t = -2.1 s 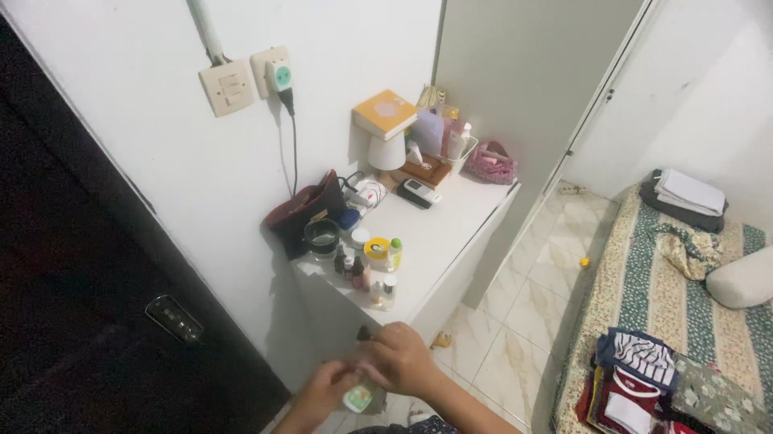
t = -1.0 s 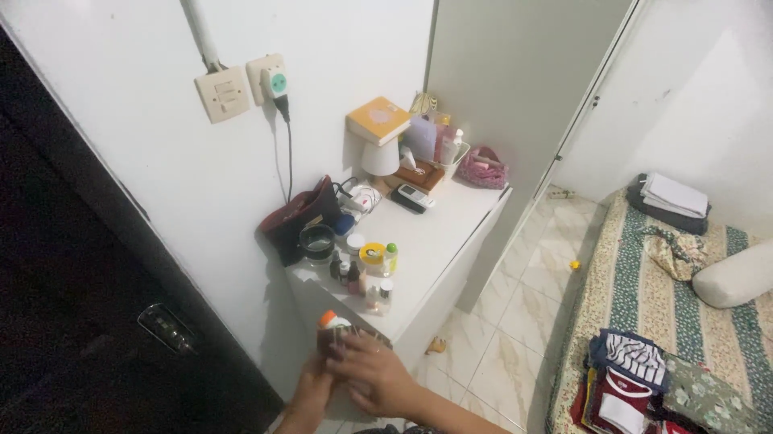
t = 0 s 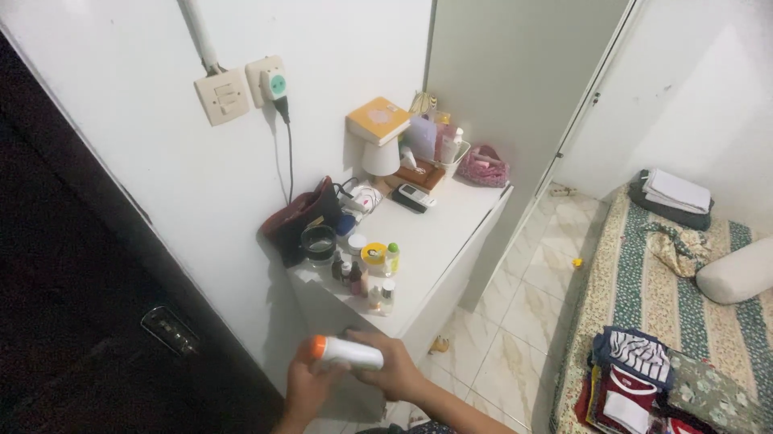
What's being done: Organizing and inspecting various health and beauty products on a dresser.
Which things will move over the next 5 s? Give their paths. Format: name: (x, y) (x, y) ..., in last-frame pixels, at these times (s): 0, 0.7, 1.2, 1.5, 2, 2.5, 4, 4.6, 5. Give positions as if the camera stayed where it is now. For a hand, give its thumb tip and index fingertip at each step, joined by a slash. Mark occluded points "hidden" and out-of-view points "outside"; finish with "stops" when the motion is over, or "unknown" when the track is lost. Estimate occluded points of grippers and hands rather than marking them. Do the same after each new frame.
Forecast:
small white bottle with orange cap: (347, 353) (334, 351) (328, 347) (324, 345) (342, 354) (366, 362) (372, 365) stops
dark striped cloth: (359, 339) (369, 359) (352, 341) (363, 338) (384, 374) (382, 374) hidden hidden hidden
left hand: (345, 368)/(328, 342) (342, 361)/(319, 346) (333, 358)/(343, 345) (318, 351)/(330, 342) (345, 367)/(337, 346) (370, 378)/(364, 354) (372, 382)/(367, 360) stops
right hand: (358, 375)/(348, 338) (366, 365)/(359, 331) (359, 371)/(330, 352) (357, 372)/(337, 370) (382, 363)/(364, 348) (369, 380)/(371, 355) (372, 385)/(377, 364) stops

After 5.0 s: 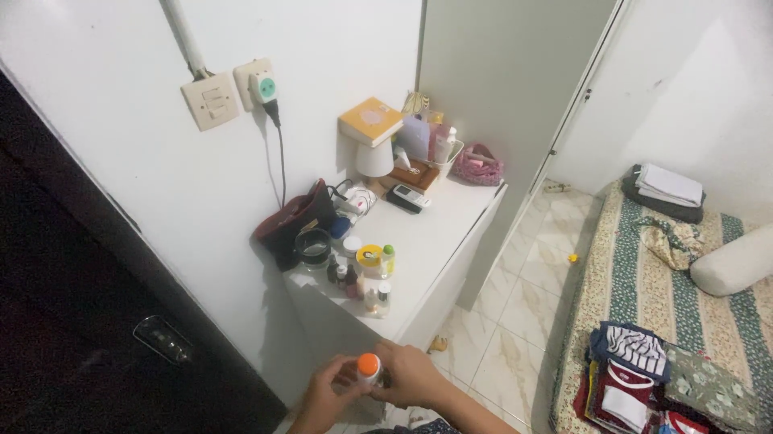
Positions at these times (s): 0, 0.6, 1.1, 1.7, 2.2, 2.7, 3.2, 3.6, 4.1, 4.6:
small white bottle with orange cap: (368, 371) (369, 373) (369, 373) (380, 364) (430, 319) (453, 287) (427, 277) (411, 275) (403, 269) (400, 270)
dark striped cloth: hidden hidden hidden (398, 376) (447, 348) (461, 325) (437, 311) (425, 306) (417, 300) (417, 301)
left hand: (369, 390)/(363, 365) (368, 391)/(364, 367) (371, 392)/(363, 367) (361, 386)/(360, 371) (348, 379)/(350, 364) (340, 380)/(341, 365) (332, 382)/(332, 367) (329, 385)/(329, 371) (332, 374)/(333, 365) (342, 357)/(343, 349)
right hand: (369, 391)/(374, 370) (372, 394)/(376, 373) (369, 394)/(374, 369) (379, 387)/(379, 363) (419, 337)/(424, 317) (439, 303)/(446, 291) (417, 293)/(427, 277) (405, 288)/(415, 270) (399, 283)/(407, 265) (399, 285)/(406, 263)

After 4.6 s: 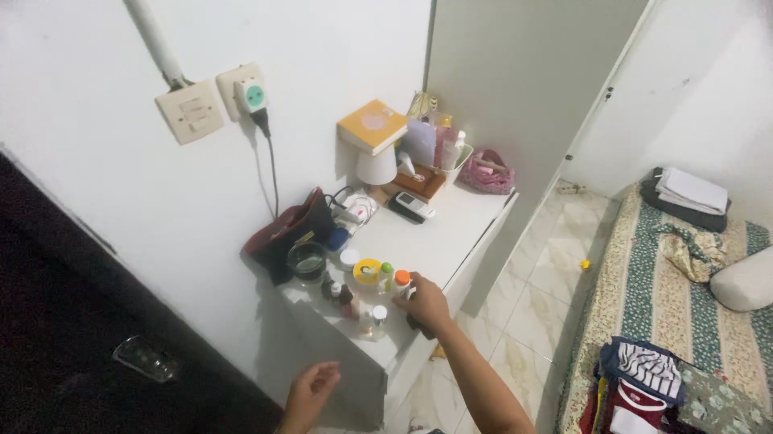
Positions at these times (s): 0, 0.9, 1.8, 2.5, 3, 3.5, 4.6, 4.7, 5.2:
dark striped cloth: (418, 321) (483, 268) (459, 187) (467, 171) (489, 173) (417, 302) (348, 333) (358, 313) (346, 324)
white cosmetic tube: (449, 153) (449, 153) (449, 153) (459, 144) (455, 152) (368, 290) (326, 356) (325, 359) (317, 353)
left hand: (337, 379)/(338, 368) (319, 335)/(310, 332) unknown
right hand: (399, 303)/(408, 279) (486, 250)/(484, 246) (448, 157)/(457, 157) (465, 137)/(467, 140) (476, 143)/(478, 145) (408, 249)/(415, 230) (333, 360)/(307, 354) (336, 351)/(319, 332) (346, 356)/(320, 343)

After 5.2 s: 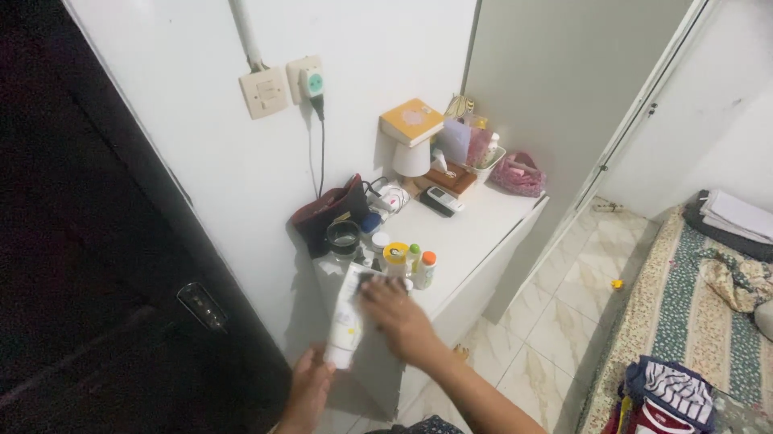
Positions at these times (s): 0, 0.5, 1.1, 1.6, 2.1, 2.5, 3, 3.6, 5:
dark striped cloth: (382, 285) (393, 343) (394, 327) (398, 340) (387, 357) (386, 381) (453, 340) (465, 239) (420, 232)
white cosmetic tube: (350, 316) (371, 321) (380, 332) (383, 329) (374, 327) (382, 328) (467, 290) (457, 212) (396, 198)
left hand: (332, 368)/(336, 345) (345, 373)/(353, 350) (348, 371)/(352, 351) (351, 370)/(356, 350) (356, 371)/(345, 347) (367, 374)/(352, 348) (363, 353)/(355, 325) (354, 334)/(340, 309) (384, 321)/(361, 303)
right hand: (379, 314)/(358, 297) (400, 307)/(395, 269) (405, 303)/(394, 269) (397, 309)/(390, 287) (375, 342)/(369, 325) (370, 367)/(364, 343) (437, 317)/(444, 312) (442, 229)/(459, 224) (393, 223)/(404, 206)

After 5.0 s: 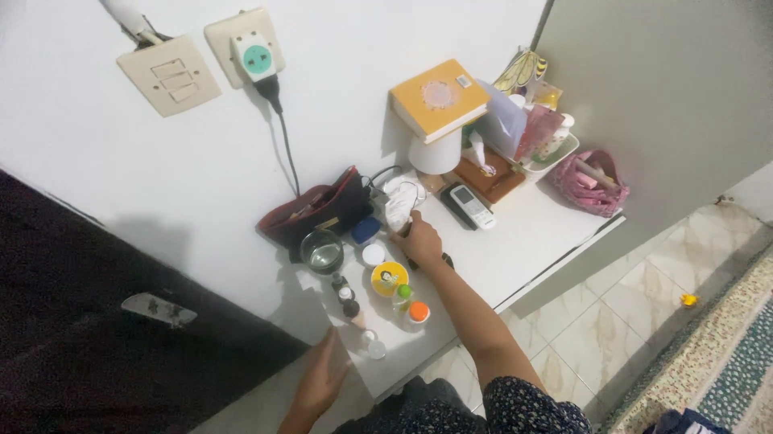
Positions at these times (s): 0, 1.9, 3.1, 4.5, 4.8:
dark striped cloth: (425, 253) (638, 152) (332, 396) (319, 377) (349, 418)
pink cosmetic tube: (539, 130) (580, 116) (301, 368) (302, 393) (300, 389)
right hand: (391, 237)/(412, 214) (604, 105)/(603, 106) (330, 349)/(355, 331) (330, 401)/(323, 377) (370, 402)/(352, 410)

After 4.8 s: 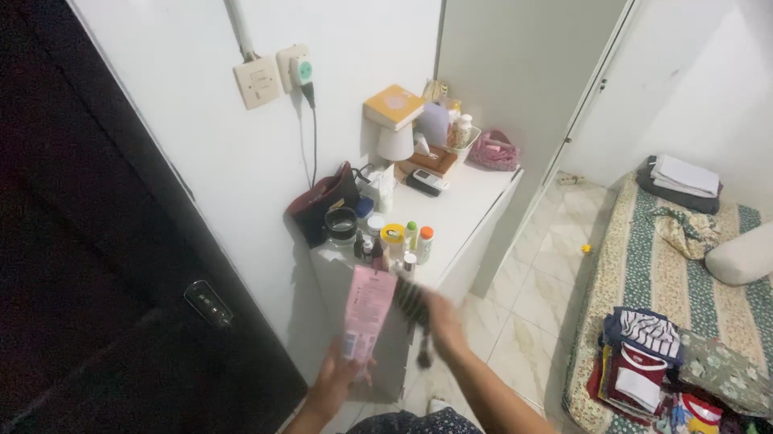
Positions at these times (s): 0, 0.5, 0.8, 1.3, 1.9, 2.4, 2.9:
dark striped cloth: (413, 310) (404, 348) (394, 353) (416, 327) (408, 294) (476, 246) (486, 178)
pink cosmetic tube: (365, 317) (381, 322) (378, 322) (386, 328) (403, 322) (467, 258) (483, 185)
left hand: (360, 359)/(359, 331) (369, 357)/(360, 337) (367, 360)/(360, 337) (360, 353)/(377, 349) (374, 335)/(401, 340) (383, 296)/(405, 297) (344, 290)/(351, 292)
right hand: (425, 289)/(413, 305) (423, 296)/(389, 304) (392, 315)/(373, 334) (420, 294)/(404, 284) (400, 320)/(403, 284) (466, 243)/(479, 215) (473, 168)/(483, 159)

